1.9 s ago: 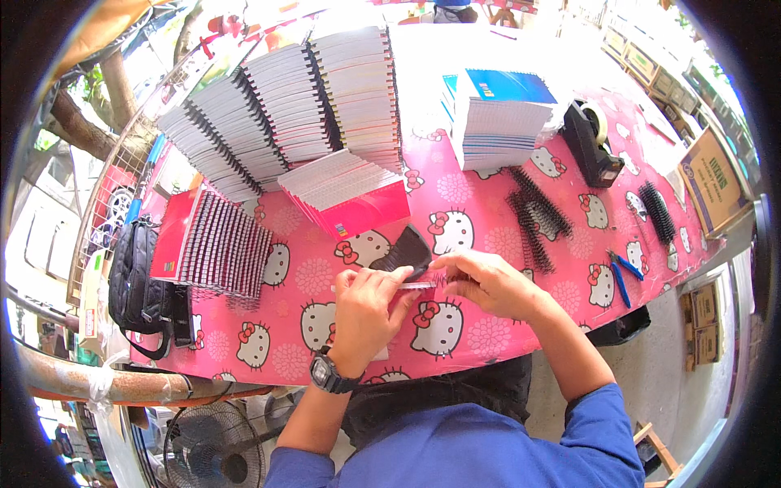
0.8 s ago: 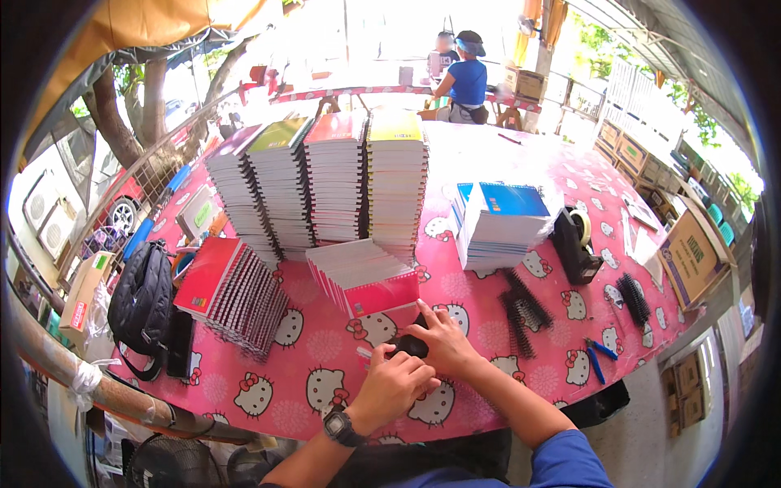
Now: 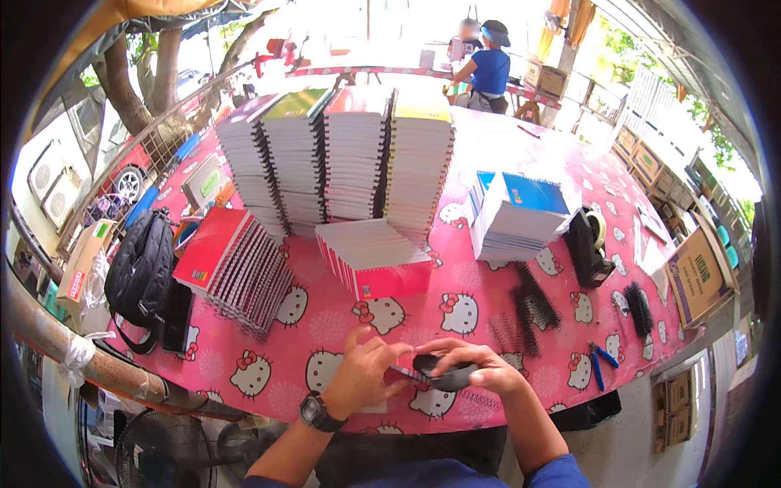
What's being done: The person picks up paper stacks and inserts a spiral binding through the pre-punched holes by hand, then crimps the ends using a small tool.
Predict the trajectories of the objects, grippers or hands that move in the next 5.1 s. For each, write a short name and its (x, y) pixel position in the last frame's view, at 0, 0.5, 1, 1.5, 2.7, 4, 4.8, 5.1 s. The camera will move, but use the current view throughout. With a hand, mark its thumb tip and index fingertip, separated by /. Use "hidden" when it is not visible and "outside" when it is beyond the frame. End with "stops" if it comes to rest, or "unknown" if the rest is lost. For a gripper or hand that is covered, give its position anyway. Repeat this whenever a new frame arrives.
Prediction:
black curved rubber pad: (447, 372) (430, 362) (422, 331) (447, 316) stops
pink-red notebook: (400, 375) (396, 359) (407, 357) (391, 353) (217, 239) (213, 244) stops
pink-red notebook: (393, 281) (393, 281) (393, 281) (393, 281) (393, 281) (376, 352) (405, 347) (410, 346)
black spiral coil: (449, 388) (433, 377) (413, 358) (403, 348) (245, 248) (228, 252) stops
left hand: (403, 383)/(409, 353) (400, 367)/(386, 348) (404, 362)/(391, 343) (392, 355)/(385, 344) (193, 239)/(192, 239) (364, 362)/(358, 341) (426, 355)/(431, 344) (434, 353)/(435, 345)
right hand: (449, 381)/(432, 368) (435, 357)/(427, 344) (421, 344)/(418, 325) (388, 359)/(396, 338) (254, 194)/(253, 193) (411, 345)/(412, 343) (473, 345)/(476, 332) (465, 354)/(466, 343)

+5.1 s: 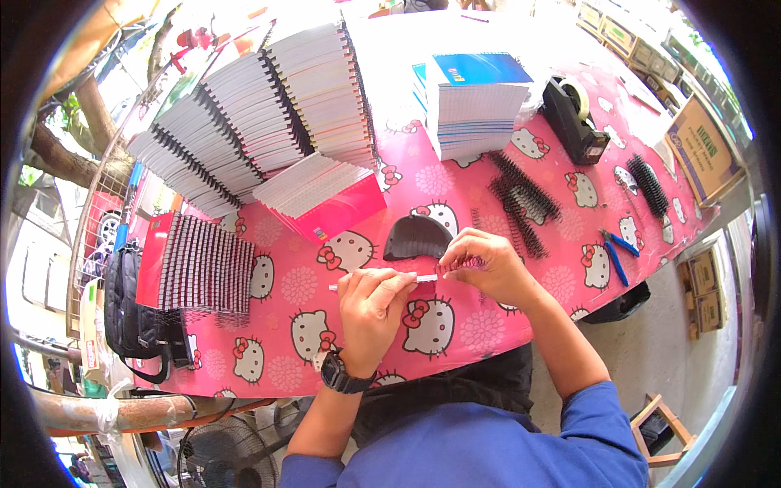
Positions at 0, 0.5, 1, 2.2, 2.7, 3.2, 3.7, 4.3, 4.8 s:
black curved rubber pad: (417, 238) (417, 238) (417, 238) (446, 273) (441, 260) (448, 262) (413, 251) hidden hidden
pink-red notebook: (384, 283) (387, 283) (385, 286) (396, 297) (401, 297) (412, 289) (414, 286) (370, 294) (343, 311)
black spiral coil: (467, 265) (457, 276) (477, 288) (451, 306) (448, 302) (444, 286) (431, 280) (386, 279) (357, 294)
left hand: (413, 285)/(410, 276) (412, 286)/(409, 278) (434, 294)/(430, 281) (400, 307)/(389, 292) (406, 296)/(375, 254) (405, 293)/(379, 274) (407, 291)/(380, 272) (366, 298)/(348, 289) (338, 316)/(322, 307)
right hand: (451, 277)/(447, 265) (453, 281)/(442, 272) (444, 253)/(426, 228) (449, 286)/(435, 272) (439, 278)/(426, 269) (449, 267)/(425, 269) (407, 262)/(403, 243) (354, 299)/(346, 279) (322, 325)/(323, 303)

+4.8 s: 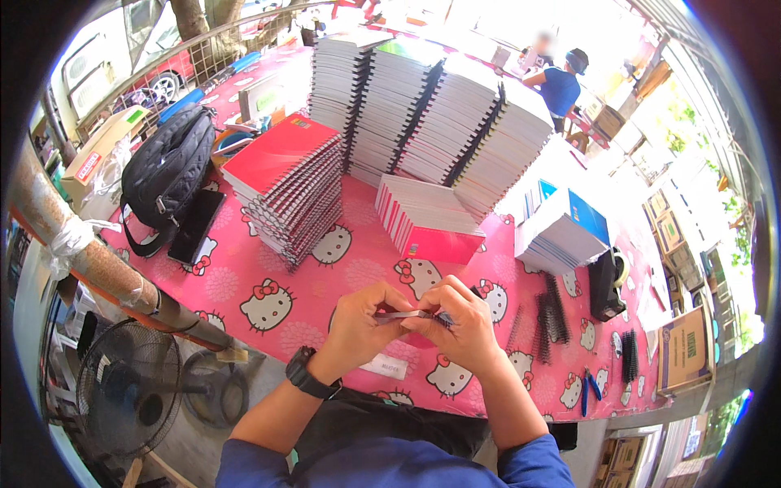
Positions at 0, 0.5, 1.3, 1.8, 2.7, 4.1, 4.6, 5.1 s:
black curved rubber pad: hidden (456, 316) (456, 316) (456, 316) (456, 316) (450, 318) (457, 317) (479, 351)
pink-red notebook: (409, 321) (347, 232) (276, 147) stops
pink-red notebook: (442, 246) (442, 246) (436, 238) (427, 334) (432, 321) (425, 336) (424, 335) (419, 343)
black spiral coil: (426, 315) (349, 201) (294, 160) stops
black spiral coil: hidden hidden hidden (520, 333) (493, 339) (491, 360) (485, 366) (473, 366)
left hand: (404, 323)/(401, 308) (313, 218)/(287, 187) (239, 153)/(220, 126) (415, 339)/(445, 319) (440, 332)/(446, 322) (456, 362)/(457, 348) (451, 370)/(452, 353) (429, 357)/(427, 341)
right hand: (408, 322)/(420, 306) (425, 291)/(451, 243) (457, 231)/(462, 219) (438, 342)/(444, 327) (473, 344)/(475, 332) (450, 338)/(469, 292) (450, 337)/(465, 304) (487, 360)/(467, 346)

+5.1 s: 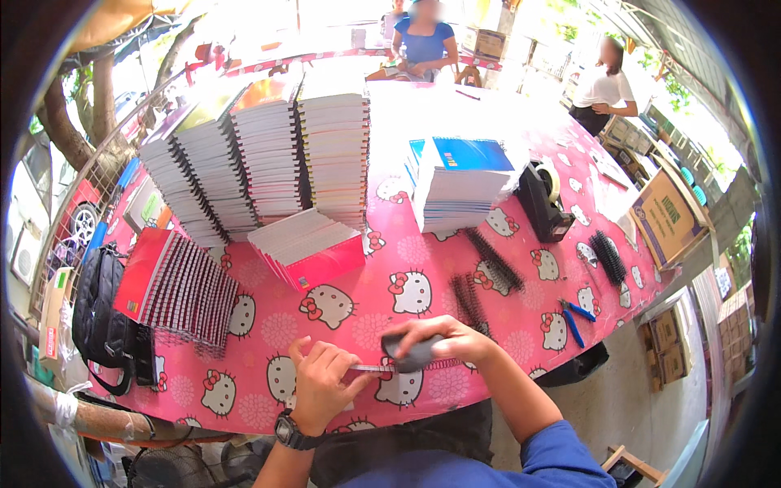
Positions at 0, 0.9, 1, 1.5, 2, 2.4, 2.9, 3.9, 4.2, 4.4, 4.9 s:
black curved rubber pad: (412, 351) (386, 334) (373, 332) (379, 309) (385, 308) stops
pink-red notebook: (351, 368) (363, 361) (364, 356) (369, 357) (343, 360) (319, 370) (141, 317) (141, 265) stops
pink-red notebook: (326, 264) (326, 264) (326, 264) (326, 264) (326, 264) (326, 264) (326, 264) (326, 264) (324, 263) (314, 255) (322, 361)
black spiral coil: (416, 366) (402, 360) (395, 357) (385, 353) (365, 348) (338, 351) (180, 264) (157, 267) stops
left hand: (370, 376)/(355, 364) (356, 360)/(340, 350) (356, 357)/(341, 347) (357, 356)/(342, 346) (354, 361)/(338, 350) (337, 365)/(321, 355) (132, 273)/(123, 247) (98, 323)/(97, 302) (130, 391)/(108, 384) (201, 375)/(160, 368) (319, 369)/(302, 349)
right hand: (418, 360)/(397, 352) (403, 340)/(381, 333) (386, 345)/(373, 334) (375, 330)/(377, 296) (341, 368)/(341, 344) (329, 368)/(321, 351) (155, 284)/(137, 222) (202, 230)/(206, 219) (332, 248)/(329, 236) (329, 240)/(332, 233) (353, 346)/(356, 342)

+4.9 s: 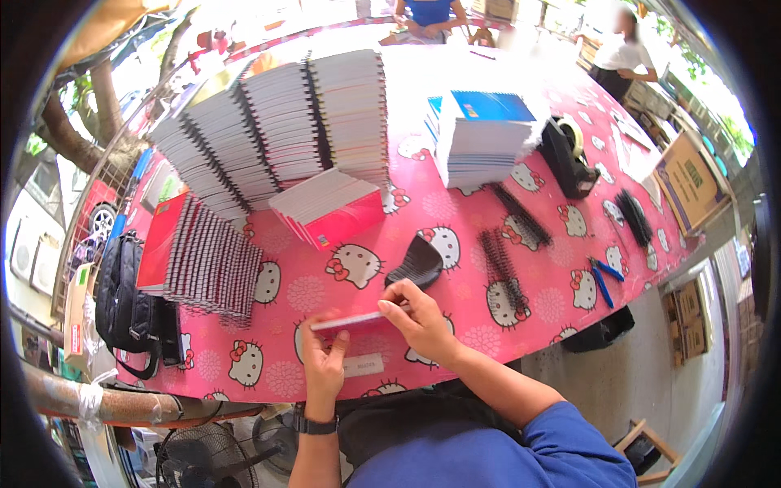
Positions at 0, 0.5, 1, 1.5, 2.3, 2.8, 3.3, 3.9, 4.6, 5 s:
black curved rubber pad: (416, 265) (416, 265) (416, 265) (416, 265) (416, 265) (408, 273) (441, 320) (422, 302) (384, 296) (374, 292)
pink-red notebook: (350, 323) (378, 321) (379, 324) (379, 320) (372, 322) (369, 330) (374, 335) (375, 333) (384, 324) (386, 322)
black spiral coil: hidden hidden (542, 223) (447, 310) (437, 322) (463, 339) (453, 353) (435, 341) (423, 326) (400, 322)
left hand: (348, 332)/(330, 312) (382, 328)/(389, 313) (399, 327)/(397, 314) (404, 323)/(399, 312) (416, 332)/(413, 316) (423, 346)/(413, 336) (387, 344)/(376, 330) (387, 338)/(363, 306) (383, 327)/(359, 309) (383, 327)/(359, 308)
right hand: (382, 306)/(385, 302) (507, 255)/(511, 238) (538, 225)/(533, 204) (439, 315)/(430, 305) (434, 326)/(410, 294) (407, 301)/(407, 253) (458, 326)/(424, 316) (420, 324)/(410, 304) (399, 314)/(385, 303) (381, 309)/(374, 291)

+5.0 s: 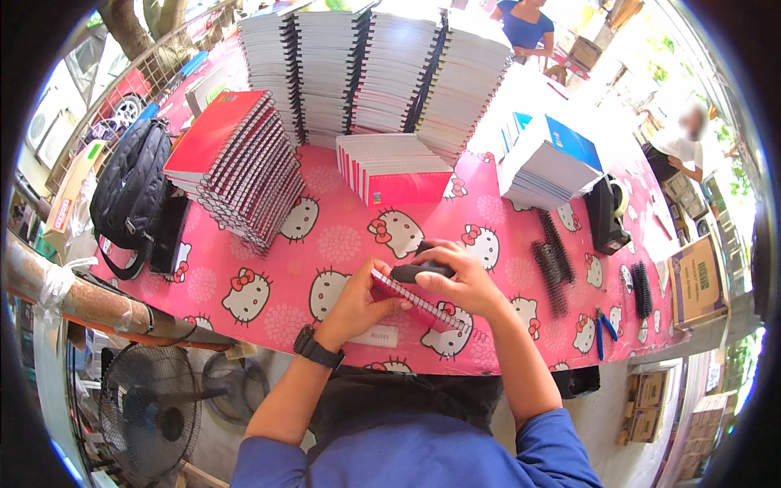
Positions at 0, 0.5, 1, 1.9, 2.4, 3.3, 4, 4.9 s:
black curved rubber pad: (421, 268) (463, 251) stops
pink-red notebook: (415, 301) (433, 289) (481, 290) (490, 242) (324, 246) (208, 141) (213, 127) (213, 127)
pink-red notebook: (409, 188) (409, 188) (409, 188) (409, 188) (409, 188) (409, 188) (405, 190) (434, 283)
black spiral coil: (426, 306) (441, 287) hidden hidden (331, 216) (236, 147) (235, 134) (235, 134)
left hand: (408, 305)/(390, 280) (425, 299)/(412, 274) (453, 280)/(449, 274) (460, 246)/(461, 242) (327, 234)/(324, 215) (172, 159)/(186, 134) (138, 242)/(115, 221) (435, 294)/(454, 276)
right hand: (422, 287)/(414, 267) (425, 291)/(439, 259) (467, 286)/(481, 274) (493, 258)/(498, 222) (347, 248)/(331, 198) (259, 91)/(254, 99) (417, 183)/(416, 167) (535, 273)/(545, 264)

